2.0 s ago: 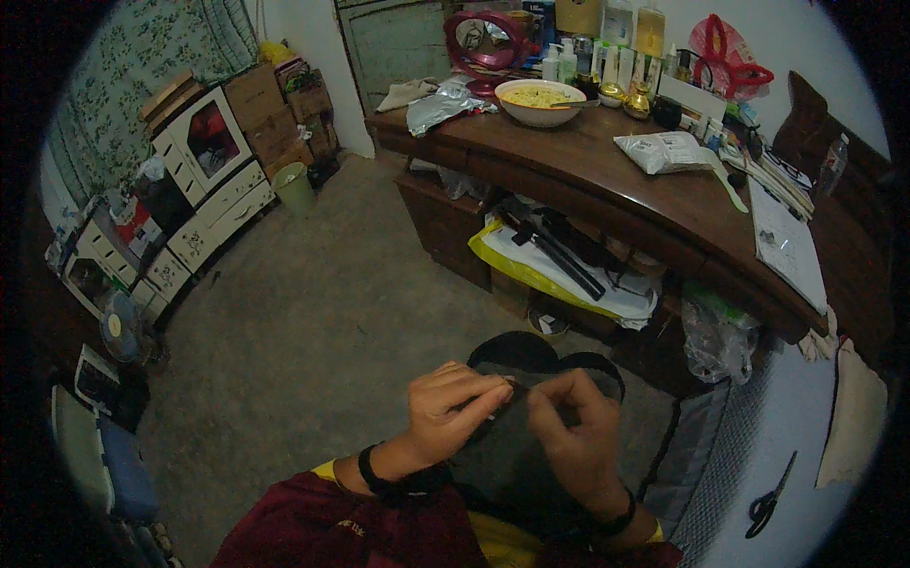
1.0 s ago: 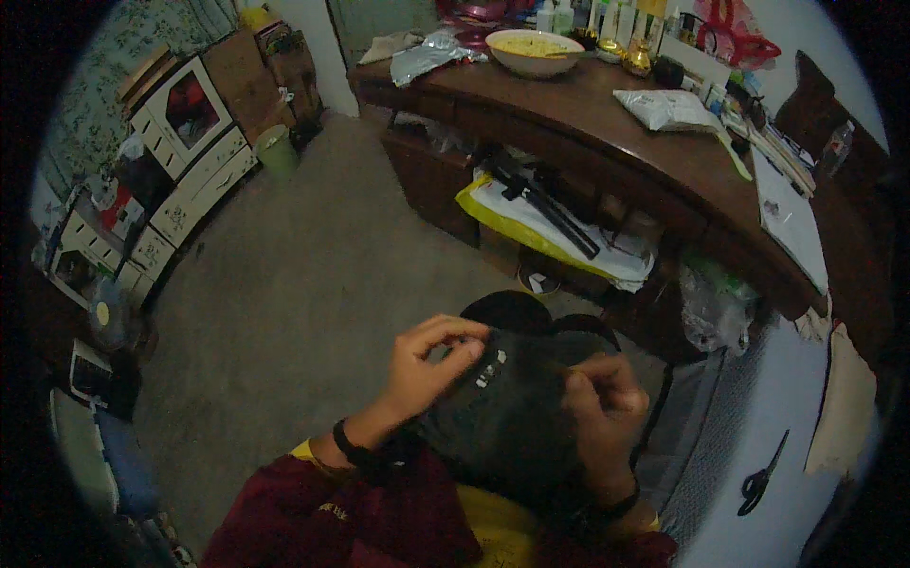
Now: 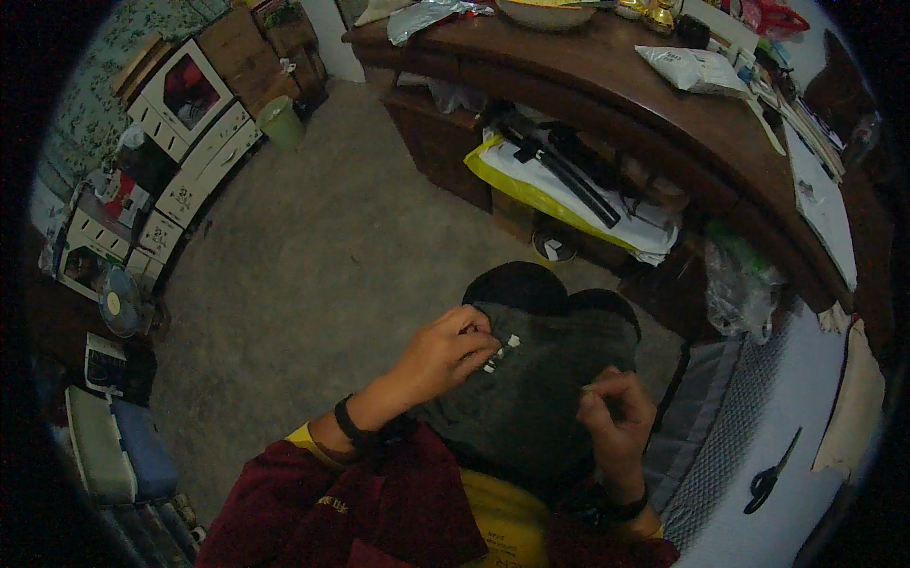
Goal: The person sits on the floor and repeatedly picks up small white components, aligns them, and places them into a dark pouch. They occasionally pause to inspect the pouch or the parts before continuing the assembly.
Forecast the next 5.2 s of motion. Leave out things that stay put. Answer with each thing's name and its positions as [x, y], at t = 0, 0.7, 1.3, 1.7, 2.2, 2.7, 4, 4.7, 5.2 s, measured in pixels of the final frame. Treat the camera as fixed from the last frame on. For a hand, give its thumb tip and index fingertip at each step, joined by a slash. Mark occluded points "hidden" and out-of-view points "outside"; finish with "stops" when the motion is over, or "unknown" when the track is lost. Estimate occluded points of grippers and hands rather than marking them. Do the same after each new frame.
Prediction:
string of small white and dark beads: [500, 352] [499, 342] [509, 339] [517, 362] [544, 357] [554, 384] [584, 383] [604, 409] [608, 401]
left hand: [491, 354]/[499, 344] [483, 336]/[487, 328] [496, 348]/[495, 323] [515, 356]/[523, 332] [479, 339]/[487, 335] [440, 340]/[463, 339] [419, 304]/[433, 307] [341, 253]/[347, 252] [337, 246]/[336, 246]
right hand: [579, 399]/[586, 395] [544, 357]/[544, 353] [538, 350]/[535, 342] [535, 340]/[529, 336] [565, 338]/[559, 331] [581, 354]/[569, 351] [609, 355]/[607, 355] [617, 386]/[616, 384] [625, 379]/[627, 379]

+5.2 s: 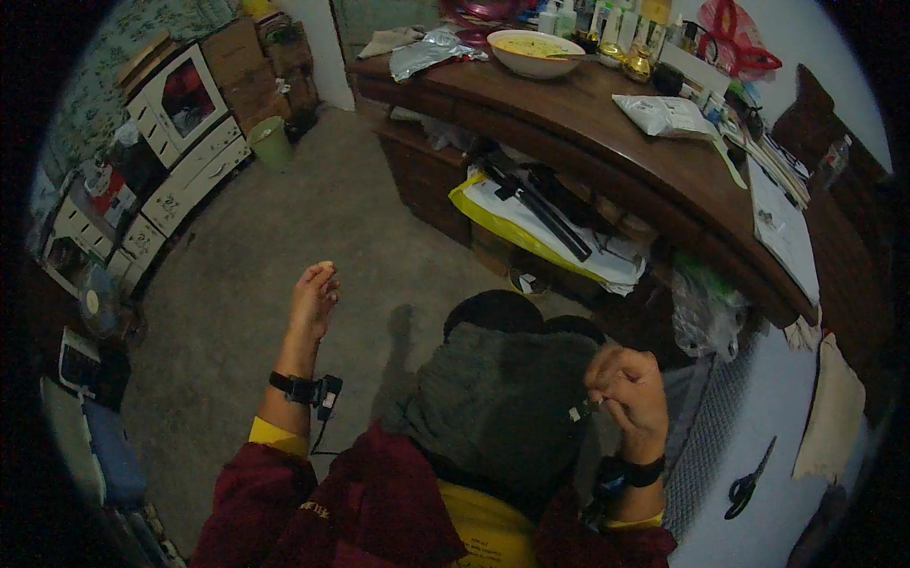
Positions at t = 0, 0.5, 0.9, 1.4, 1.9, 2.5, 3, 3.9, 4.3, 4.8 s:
string of small white and dark beads: [583, 410] [556, 397] [546, 398] [573, 394] [559, 394] [524, 373] [490, 352] [517, 377] [519, 385] [509, 398]
left hand: [329, 267]/[328, 266] [502, 419]/[517, 384] [507, 385]/[509, 342] [422, 347]/[422, 354] [353, 265]/[364, 284] [421, 289]/[436, 308] [450, 305]/[467, 315] [497, 365]/[511, 357] [510, 400]/[515, 391] [464, 356]/[485, 324]
right hand: [598, 387]/[600, 387] [574, 371]/[571, 371] [563, 371]/[559, 373] [589, 366]/[586, 368] [574, 373]/[572, 374] [530, 359]/[531, 354] [513, 359]/[514, 354] [543, 358]/[534, 354] [546, 357]/[537, 354] [537, 366]/[532, 367]

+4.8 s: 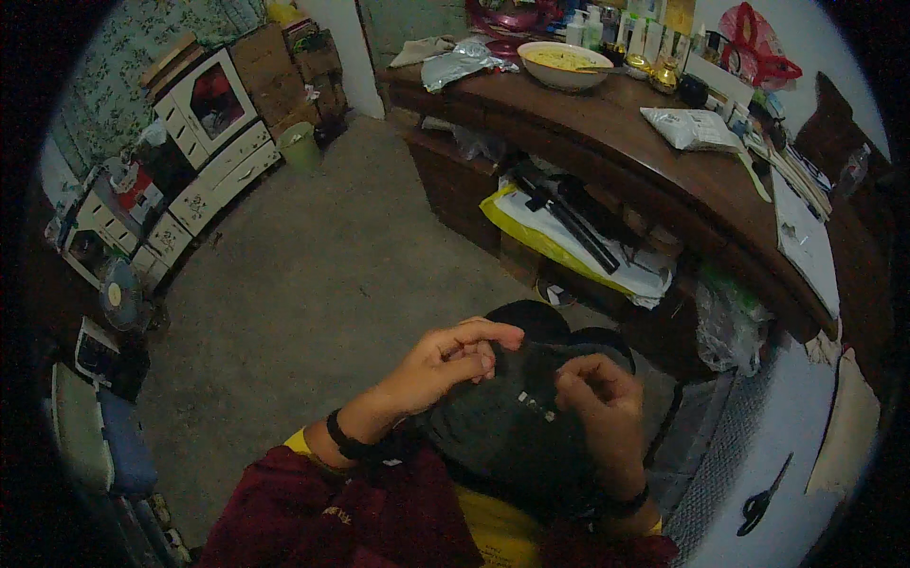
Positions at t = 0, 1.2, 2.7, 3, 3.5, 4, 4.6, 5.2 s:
left hand: [494, 364]/[516, 333] [480, 361]/[499, 327] [515, 372]/[511, 361] [513, 366]/[514, 354] [515, 366]/[520, 354] [513, 366]/[522, 355] [494, 362]/[505, 348] [495, 364]/[507, 348]
right hand: [565, 375]/[560, 376] [549, 371]/[549, 369] [558, 368]/[560, 367] [551, 371]/[554, 374] [546, 378]/[556, 380] [553, 386]/[565, 388] [567, 382]/[576, 383] [536, 374]/[535, 379]

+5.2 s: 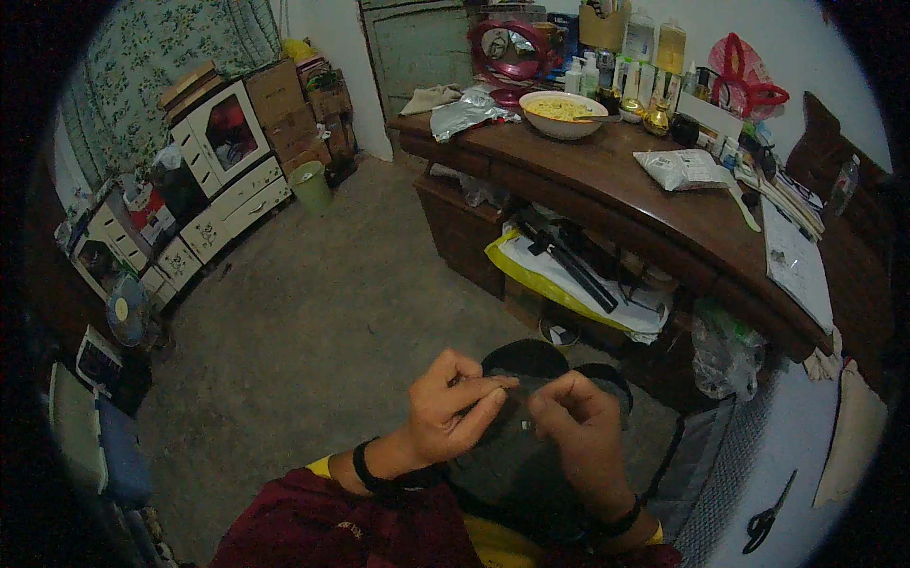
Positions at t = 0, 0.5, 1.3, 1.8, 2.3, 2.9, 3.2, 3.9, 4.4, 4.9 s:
string of small white and dark beads: [528, 426] [528, 426] [539, 409] [538, 387] [546, 392] [547, 388] [544, 389] [536, 385] [533, 396] [540, 412]
left hand: [499, 393]/[509, 378] [501, 394]/[510, 380] [498, 392]/[505, 391] [525, 409]/[528, 407] [532, 399]/[532, 400] [534, 412]/[536, 407] [531, 412]/[532, 404] [525, 398]/[527, 402] [506, 415]/[511, 419] [514, 432]/[525, 420]
right hand: [535, 401]/[535, 405] [538, 398]/[538, 401] [688, 395]/[685, 407] [743, 459]/[744, 470] [793, 502]/[792, 508] [852, 340]/[850, 340] [797, 259]/[797, 262] [539, 400]/[535, 366] [554, 421]/[553, 415] [574, 431]/[567, 433]

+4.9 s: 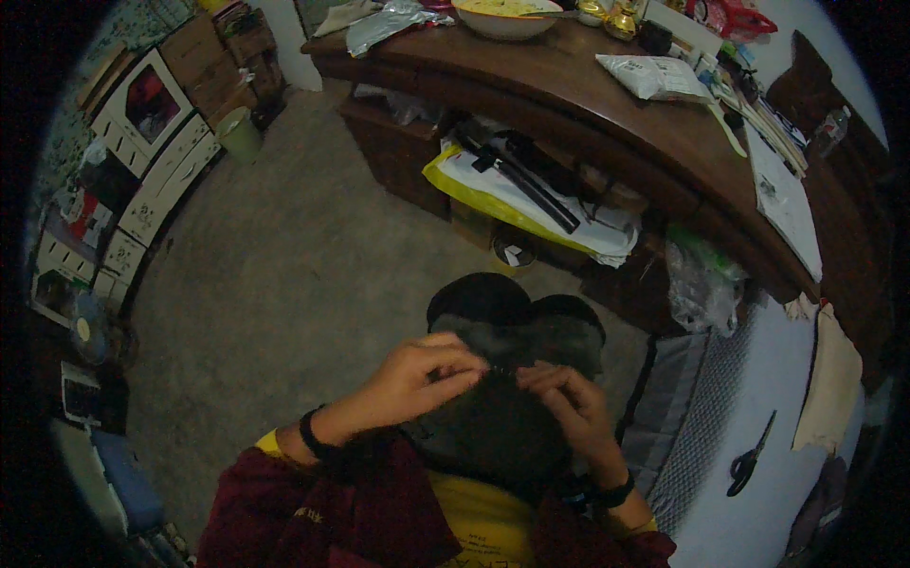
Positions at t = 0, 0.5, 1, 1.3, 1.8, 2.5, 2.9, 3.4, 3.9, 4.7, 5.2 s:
string of small white and dark beads: [500, 369] [510, 367] [521, 365] [527, 364] [512, 417] [471, 415] [482, 457] [469, 520] [477, 436] [488, 420] [475, 409]
left hand: [473, 396]/[485, 380] [532, 378]/[544, 337] [526, 366]/[537, 337] [529, 370]/[545, 345] [527, 384]/[533, 383] [474, 378]/[487, 387] [514, 366]/[525, 346] [606, 371]/[638, 345] [576, 382]/[595, 377] [604, 386]/[630, 359] [560, 337]/[563, 341]
right hand: [542, 390]/[534, 391] [552, 371]/[550, 358] [542, 403]/[522, 389] [566, 372]/[552, 361] [737, 296]/[694, 281] [871, 328]/[861, 296] [839, 310]/[808, 297] unknown

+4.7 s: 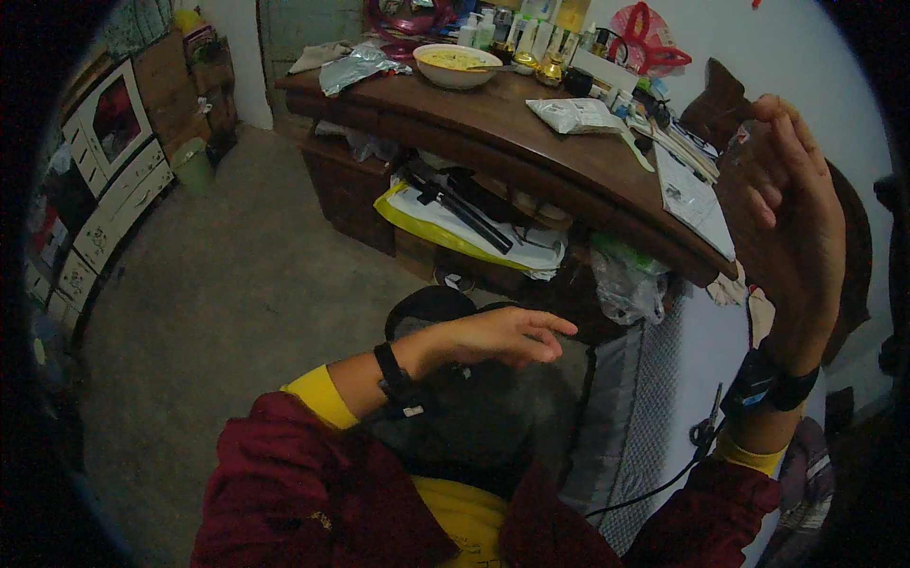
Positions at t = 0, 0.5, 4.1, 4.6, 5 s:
string of small white and dark beads: [464, 371] [451, 366] [434, 377] [432, 387] [415, 352]
left hand: [551, 356]/[569, 336] [507, 322]/[511, 327] [419, 389]/[420, 387] [425, 392]/[422, 391] [404, 359]/[403, 365]
right hand: [784, 120]/[742, 101] [808, 165]/[778, 145] unknown

